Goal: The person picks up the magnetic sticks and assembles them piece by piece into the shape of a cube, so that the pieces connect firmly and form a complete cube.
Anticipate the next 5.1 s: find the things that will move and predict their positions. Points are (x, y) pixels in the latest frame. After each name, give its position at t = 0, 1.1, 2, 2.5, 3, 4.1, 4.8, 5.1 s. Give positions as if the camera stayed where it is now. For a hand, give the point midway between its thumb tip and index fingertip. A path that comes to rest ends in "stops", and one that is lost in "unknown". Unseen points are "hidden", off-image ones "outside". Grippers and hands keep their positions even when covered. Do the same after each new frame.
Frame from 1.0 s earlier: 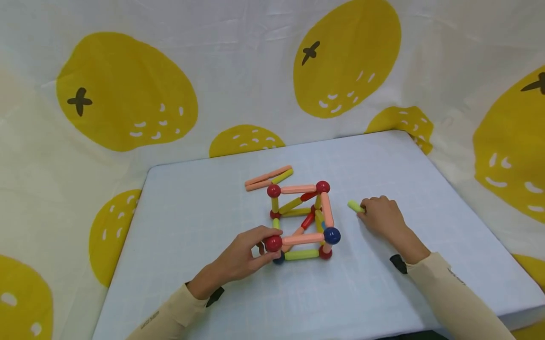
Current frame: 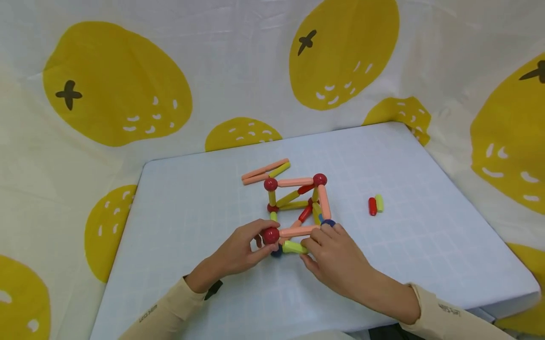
magnetic stick cube frame: (299, 215) (298, 215) (281, 213) (273, 212) stops
short lime green stick: (294, 247) (288, 240) (267, 242) stops
long yellow stick: (279, 169) (279, 169) (279, 169) (279, 169) hidden (308, 251) (281, 242) (280, 241)
left hand: (277, 240) (281, 240) (267, 243) (259, 242) stops
right hand: (303, 257) (307, 233) (306, 250) (288, 183) (287, 177) (306, 256) (287, 248) (286, 245)

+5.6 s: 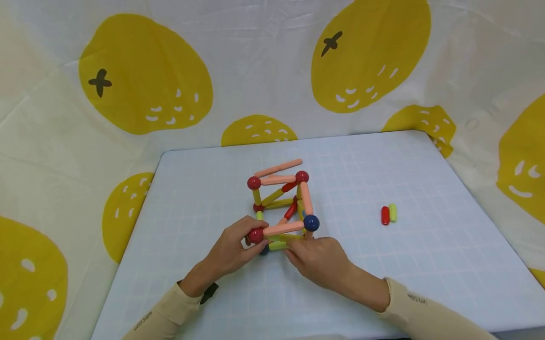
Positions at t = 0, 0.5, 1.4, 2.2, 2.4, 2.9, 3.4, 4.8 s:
magnetic stick cube frame: (283, 212) (282, 212) (286, 214) (286, 224) (289, 222) stops
long yellow stick: (290, 238) (310, 219) stops
long pink stick: (278, 176) (278, 176) (278, 176) (278, 176) (278, 176) (278, 176) (278, 176) (292, 173)
left hand: (266, 238) (258, 214) (264, 202) (259, 234) (261, 242) (268, 250) stops
right hand: (288, 250) (301, 229) (310, 231) (318, 212) (316, 202) (311, 193) (311, 192) (302, 178)

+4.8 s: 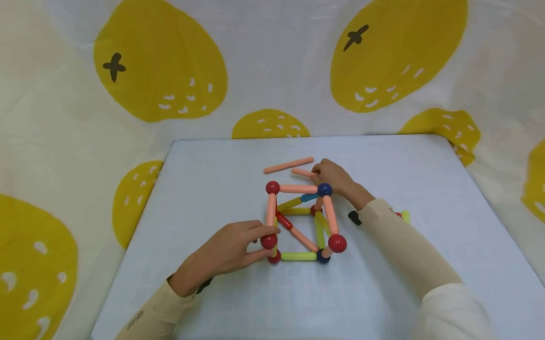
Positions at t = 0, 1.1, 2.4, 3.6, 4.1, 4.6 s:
long pink stick: (304, 173) (297, 241) (302, 242) stops
short red stick: (399, 214) (399, 214) hidden (300, 274) (281, 258) (280, 257)
right hand: (312, 177) (309, 248) (359, 214) (307, 273) (293, 259) (288, 255)

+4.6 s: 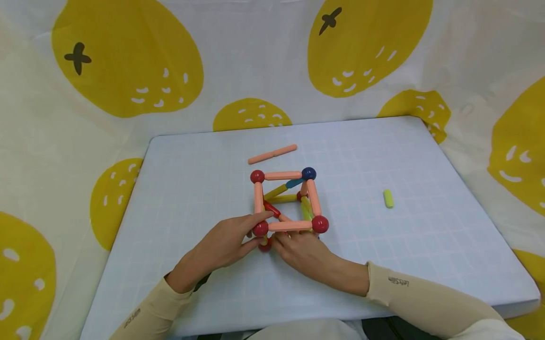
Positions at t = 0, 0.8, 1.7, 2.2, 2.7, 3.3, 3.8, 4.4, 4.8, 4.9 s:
magnetic stick cube frame: (287, 209) (287, 208) (290, 188) stops
short red stick: (270, 243) (274, 237) (277, 215) stops
long pink stick: (261, 158) (261, 158) (261, 158) (261, 158) (251, 156) (240, 154) (294, 230) (303, 216) stops
left hand: (267, 232) (268, 232) (268, 204) (254, 158) (270, 159) (242, 159) (290, 237) (291, 222) (295, 216) (296, 215)
right hand: (278, 240) (274, 248) (310, 212) stops

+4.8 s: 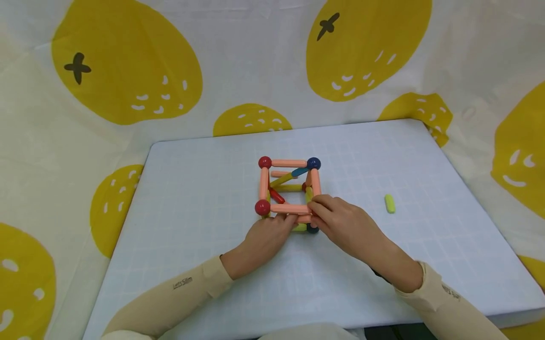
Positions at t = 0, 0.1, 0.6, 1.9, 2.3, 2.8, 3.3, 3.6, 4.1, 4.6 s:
short lime green stick: (390, 203) (390, 203) (390, 203) (390, 203) (390, 203) (360, 180) (278, 196) (272, 201) (276, 195) (277, 196)
left hand: (294, 223) (296, 222) (296, 221) (269, 211) (267, 213) (267, 216) (265, 214) (270, 217) (278, 220) (277, 218)
right hand: (309, 218) (309, 219) (310, 218) (312, 216) (382, 198) (362, 188) (281, 206) (272, 212) (303, 159) (295, 181)

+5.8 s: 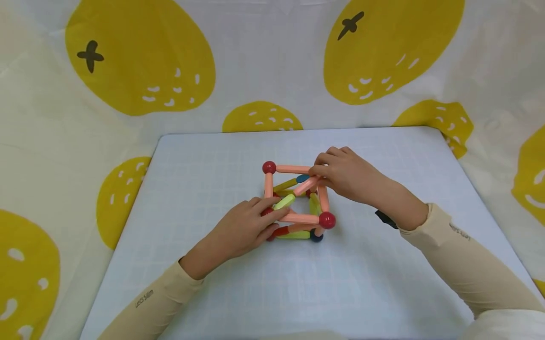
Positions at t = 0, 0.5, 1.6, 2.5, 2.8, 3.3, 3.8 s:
long pink stick: (307, 185) (317, 163) (299, 191) (297, 193) (297, 194) (297, 194) (305, 186)
right hand: (316, 183) (324, 167) (298, 196) (299, 198) (296, 199) (297, 201) (313, 187)

